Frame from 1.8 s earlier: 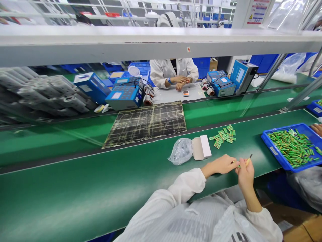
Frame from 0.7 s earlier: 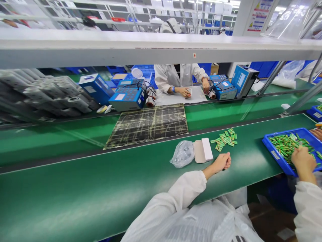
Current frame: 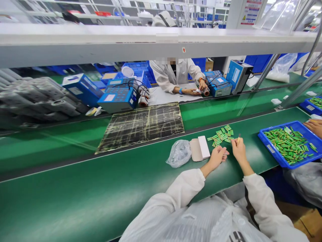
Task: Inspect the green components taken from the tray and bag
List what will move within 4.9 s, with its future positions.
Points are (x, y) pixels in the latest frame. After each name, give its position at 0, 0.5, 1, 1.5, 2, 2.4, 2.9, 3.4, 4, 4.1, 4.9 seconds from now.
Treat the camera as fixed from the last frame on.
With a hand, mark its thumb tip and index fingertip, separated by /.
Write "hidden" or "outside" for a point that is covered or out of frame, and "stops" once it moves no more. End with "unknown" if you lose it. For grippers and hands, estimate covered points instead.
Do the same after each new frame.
blue plastic tray of batteries: (291, 143) (291, 143) (291, 143) (291, 143) (291, 143) (291, 143) (291, 143) (291, 143) (291, 143) (292, 144) (267, 151)
yellow utility knife: (235, 139) (230, 140) (236, 149) (228, 150) (227, 150) (227, 150) (227, 152) hidden hidden hidden hidden
green battery pair: (228, 141) (229, 140) (229, 151) (220, 142) (222, 143) (223, 143) (224, 146) (231, 160) (235, 159) (236, 159) (240, 157)
left hand: (227, 148)/(222, 151) (222, 144)/(221, 152) (230, 151)/(225, 156) (218, 136)/(220, 147) (220, 137)/(221, 149) (221, 139)/(221, 150) (222, 139)/(221, 151) (230, 157)/(222, 164) (245, 164)/(236, 170) (252, 166)/(244, 172) (242, 158)/(238, 161)
right hand: (230, 140)/(233, 143) (229, 142)/(229, 141) (228, 153)/(230, 153) (228, 149)/(230, 158) (227, 150)/(230, 159) (228, 150)/(230, 159) (228, 150)/(231, 160) (262, 144)/(260, 153) (285, 150)/(285, 153) (288, 151)/(290, 153) (245, 157)/(245, 161)

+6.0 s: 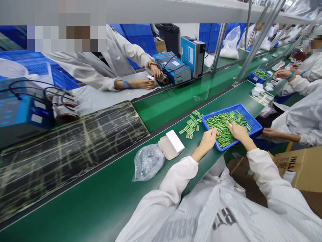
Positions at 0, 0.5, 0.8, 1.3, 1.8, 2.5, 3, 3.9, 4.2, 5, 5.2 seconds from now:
green battery pair: hidden hidden hidden hidden hidden (198, 132) (200, 134) (198, 133) (199, 133) (206, 144) (216, 139)
left hand: (216, 128)/(218, 136) (223, 133)/(223, 137) (210, 131)/(211, 138) (198, 134)/(201, 138) (201, 134)/(200, 139) (208, 140)/(203, 147) (199, 136)/(199, 143) (199, 134)/(196, 142) (198, 133)/(196, 142) (208, 145)/(201, 154) (215, 142)/(210, 150)
right hand: (229, 127)/(233, 126) (229, 126)/(231, 127) (214, 126)/(215, 129) (197, 130)/(198, 130) (199, 134)/(199, 133) (201, 130)/(200, 129) (200, 136)/(199, 136) (206, 135)/(208, 138) (206, 135)/(208, 138) (230, 121)/(230, 127) (222, 128)/(223, 133)

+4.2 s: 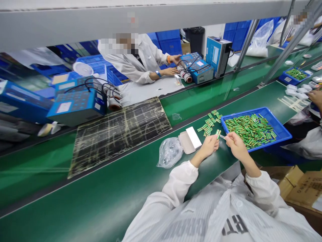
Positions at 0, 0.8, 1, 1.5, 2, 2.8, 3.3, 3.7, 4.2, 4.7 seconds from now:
green battery pair: (218, 134) (225, 146) (235, 142) hidden hidden hidden hidden hidden hidden hidden
left hand: (218, 134)/(214, 142) (226, 147)/(218, 155) (234, 144)/(228, 152) (240, 131)/(239, 138) (230, 148)/(233, 147) (216, 139)/(214, 147) stops
right hand: (226, 137)/(227, 140) (253, 125)/(252, 132) (243, 131)/(243, 137) (250, 132)/(253, 141) (227, 124)/(231, 124) (219, 143)/(220, 140) (221, 141)/(220, 145) (223, 141)/(226, 142) stops

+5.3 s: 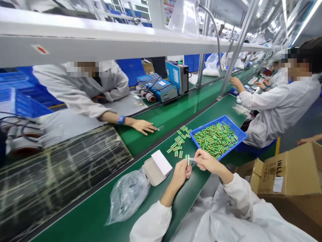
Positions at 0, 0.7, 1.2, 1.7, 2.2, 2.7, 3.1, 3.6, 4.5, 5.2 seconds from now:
yellow utility knife: (194, 159) (194, 161) (195, 165) (197, 167) (206, 147) (211, 150) (214, 153) (201, 154) (232, 138) (225, 137)
green battery pair: (188, 159) (189, 160) (191, 165) (192, 169) (201, 178) (210, 164) (210, 163) (205, 164) hidden hidden
left hand: (188, 158)/(187, 168) (193, 162)/(189, 172) (196, 168)/(188, 179) (199, 172)/(190, 182) (207, 182)/(195, 189) (211, 163)/(206, 173) (212, 167)/(206, 170) (204, 168)/(201, 170) (212, 156)/(212, 162) (212, 156)/(210, 163)
right hand: (193, 159)/(197, 158) (191, 163)/(189, 158) (194, 165)/(190, 163) (193, 167)/(193, 166) (205, 148)/(207, 151) (207, 155)/(213, 157) (209, 154)/(212, 153) (200, 157)/(203, 154) (226, 135)/(230, 137) (223, 136)/(224, 136)

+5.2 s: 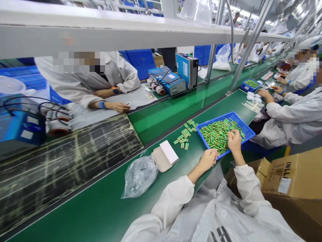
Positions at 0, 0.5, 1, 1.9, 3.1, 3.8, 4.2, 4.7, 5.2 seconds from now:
yellow utility knife: (232, 133) (220, 146) (202, 146) hidden hidden (203, 153) (203, 153) (204, 155) (207, 156)
left hand: (218, 151)/(216, 157) (217, 149)/(215, 157) (198, 156)/(198, 163) (197, 155)/(196, 161) (193, 155)/(193, 164) (197, 153)/(196, 161) (198, 153)/(197, 161) (202, 157)/(198, 165) (204, 159)/(198, 168)
right hand: (230, 133)/(232, 132) (216, 145)/(219, 144) (199, 151)/(201, 152) unknown

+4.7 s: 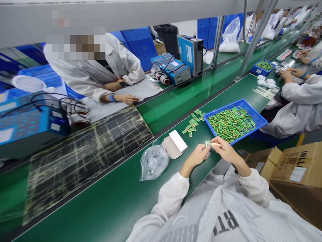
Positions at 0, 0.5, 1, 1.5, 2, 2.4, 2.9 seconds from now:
green battery pair: (208, 144) (210, 144) (223, 160) (227, 141) (232, 141) (231, 136) hidden
left hand: (211, 146)/(207, 153) (213, 147)/(207, 156) (225, 164)/(215, 168) (232, 144)/(223, 148) (231, 143)/(226, 152) (228, 134)/(226, 142) (227, 127)/(226, 134)
right hand: (212, 145)/(211, 145) (215, 144)/(217, 150) (248, 119)/(249, 128) (228, 135)/(233, 138) (231, 137)/(236, 139) (232, 132)/(237, 135) (239, 125)/(241, 132)

